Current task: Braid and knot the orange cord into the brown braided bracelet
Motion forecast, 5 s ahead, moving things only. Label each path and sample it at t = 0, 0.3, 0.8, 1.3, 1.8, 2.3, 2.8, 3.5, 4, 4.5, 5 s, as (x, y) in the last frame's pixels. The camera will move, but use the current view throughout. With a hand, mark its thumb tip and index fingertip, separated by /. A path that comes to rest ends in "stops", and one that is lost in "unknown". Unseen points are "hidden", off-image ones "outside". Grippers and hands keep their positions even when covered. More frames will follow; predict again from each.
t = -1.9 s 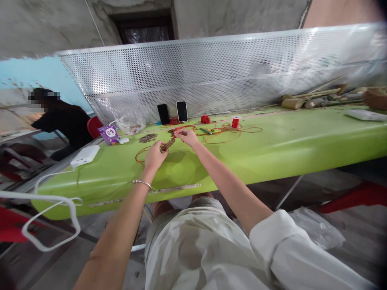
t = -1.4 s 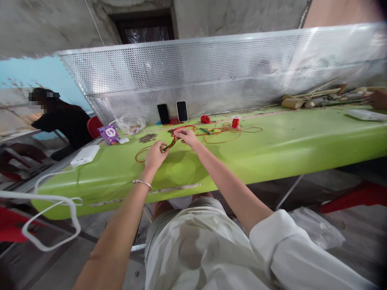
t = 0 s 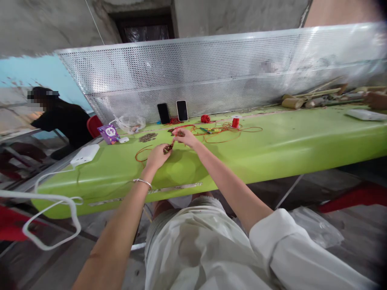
brown braided bracelet: (169, 148) (168, 148) (169, 147) (171, 148) (172, 150) (164, 147) (162, 143) stops
left hand: (174, 150)/(172, 149) (172, 151)/(171, 149) (172, 144)/(171, 145) (171, 137)/(172, 139) (172, 138)/(174, 141) (163, 135)/(164, 138) (164, 137)/(165, 139) (169, 138)/(168, 140) (165, 138)/(167, 141) stops
right hand: (173, 138)/(174, 134) (174, 140)/(175, 136) (172, 139)/(174, 136) (172, 140)/(171, 134) (173, 137)/(173, 133) (170, 147)/(170, 145) (174, 133)/(173, 133) (177, 152)/(171, 152) (175, 156)/(168, 156) (175, 151)/(169, 154) (176, 145)/(173, 148)

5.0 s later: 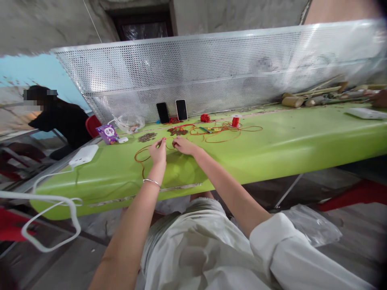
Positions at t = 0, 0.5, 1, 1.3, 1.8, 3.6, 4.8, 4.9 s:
brown braided bracelet: (160, 143) (161, 144) (163, 144) (162, 144) (162, 144) (171, 145) stops
left hand: (164, 137)/(165, 140) (166, 138)/(165, 139) (166, 138)/(165, 138) (167, 138)/(166, 139) (165, 138)/(166, 140) (175, 140)/(174, 142) stops
right hand: (176, 145)/(172, 148) (171, 143)/(173, 146) (172, 140)/(176, 144) (172, 139)/(176, 143) (171, 144)/(174, 147) (175, 130)/(174, 133) (174, 137)/(174, 131) (174, 136)/(173, 133)

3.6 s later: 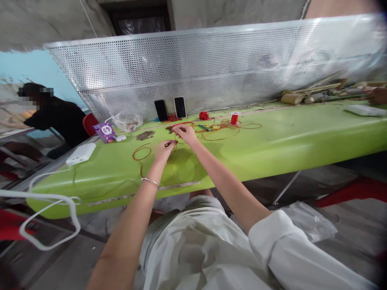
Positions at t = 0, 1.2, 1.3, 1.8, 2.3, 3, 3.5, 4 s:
left hand: (173, 138)/(173, 140) (173, 139)/(172, 139) (172, 138)/(171, 139) (168, 136)/(169, 138) stops
right hand: (173, 128)/(173, 131) (173, 135)/(172, 129) (172, 133)/(172, 131) (169, 137)/(170, 136) (174, 138)/(171, 135) (175, 136)/(173, 135) (173, 139)/(172, 140) (172, 140)/(168, 144)

